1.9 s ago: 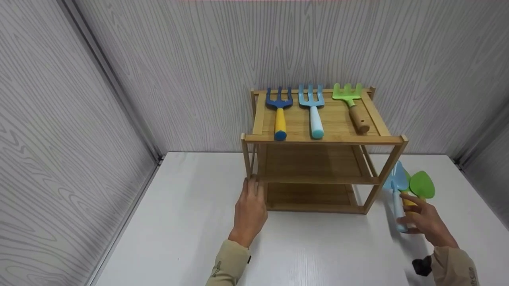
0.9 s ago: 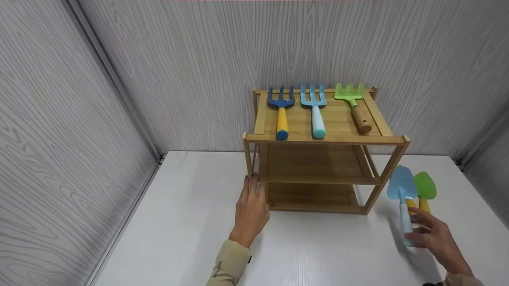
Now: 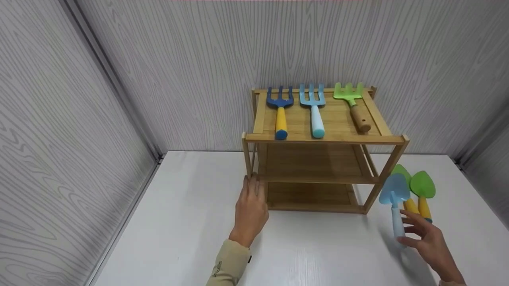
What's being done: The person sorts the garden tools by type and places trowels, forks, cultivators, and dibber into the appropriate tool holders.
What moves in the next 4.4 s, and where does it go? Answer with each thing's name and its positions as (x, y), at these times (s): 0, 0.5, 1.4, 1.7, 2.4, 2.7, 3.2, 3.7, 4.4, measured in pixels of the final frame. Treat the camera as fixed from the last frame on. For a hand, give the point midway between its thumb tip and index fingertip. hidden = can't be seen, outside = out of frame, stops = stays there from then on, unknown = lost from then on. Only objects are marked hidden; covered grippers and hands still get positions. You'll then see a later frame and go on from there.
light blue trowel: (395, 207) (381, 205) (357, 199) (350, 199) (334, 195) (326, 191) (314, 185) (307, 175) (293, 163)
right hand: (394, 220) (383, 218) (362, 212) (355, 211) (340, 207) (332, 204) (321, 200) (310, 189) (291, 171)

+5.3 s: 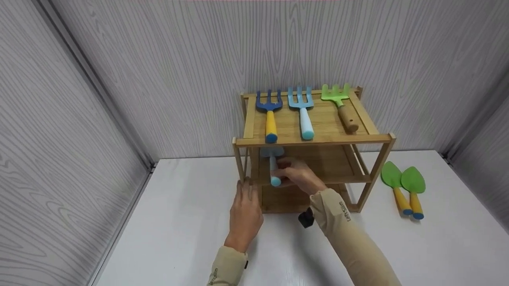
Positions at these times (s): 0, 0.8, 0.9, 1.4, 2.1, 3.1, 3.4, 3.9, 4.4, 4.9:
right hand: (271, 164) (269, 160) (268, 160) (271, 160) (297, 158) (323, 170) (329, 170) (342, 169) (353, 176) (360, 179)

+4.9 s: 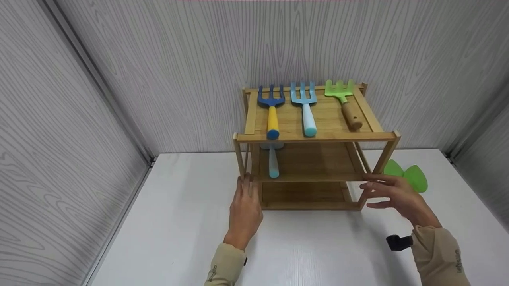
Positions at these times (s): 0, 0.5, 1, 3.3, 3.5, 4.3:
green trowel with yellow handle: (394, 172) (394, 172) (394, 172) (399, 188) (397, 190) (396, 193)
right hand: (362, 177) (380, 179) (389, 179) (398, 196) (394, 196) (394, 199)

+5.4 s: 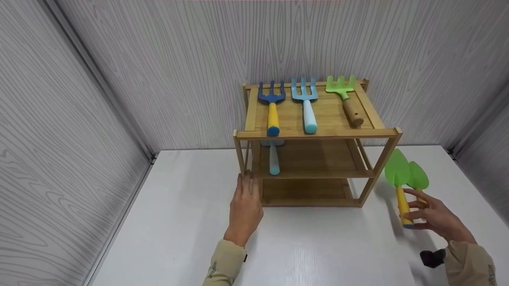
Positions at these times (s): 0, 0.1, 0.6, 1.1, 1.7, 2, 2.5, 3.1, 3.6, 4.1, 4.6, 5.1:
green trowel with yellow handle: (399, 188) (400, 188) (400, 192) (400, 194) (399, 197) (398, 199) (389, 199) (375, 193) (366, 188) (356, 181) (346, 178) (336, 171)
right hand: (396, 198) (396, 197) (396, 201) (401, 209) (397, 211) (395, 212) (387, 211) (377, 205) (370, 201) (361, 196) (351, 192) (340, 184)

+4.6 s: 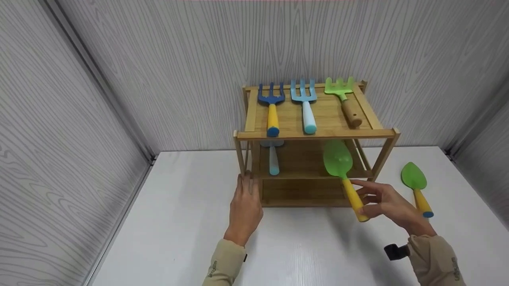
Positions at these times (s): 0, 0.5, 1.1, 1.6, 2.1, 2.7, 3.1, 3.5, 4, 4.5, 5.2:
green trowel with yellow handle: (345, 179) (336, 171) (326, 166) (317, 162) (313, 160) (307, 156) stops
right hand: (350, 192) (340, 184) (328, 175) (319, 168) (316, 161) (308, 154) (304, 153) (302, 153) (314, 149) (330, 156) (350, 164)

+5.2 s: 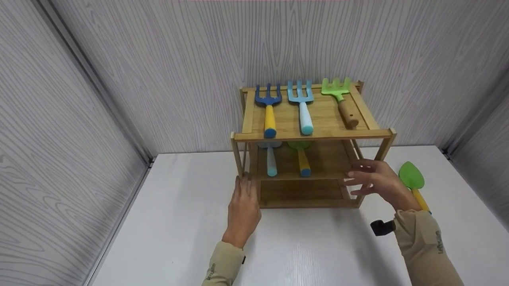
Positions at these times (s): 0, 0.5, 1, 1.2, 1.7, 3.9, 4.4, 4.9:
right hand: (347, 164) (360, 174) (375, 177) (379, 178) (397, 181) unknown

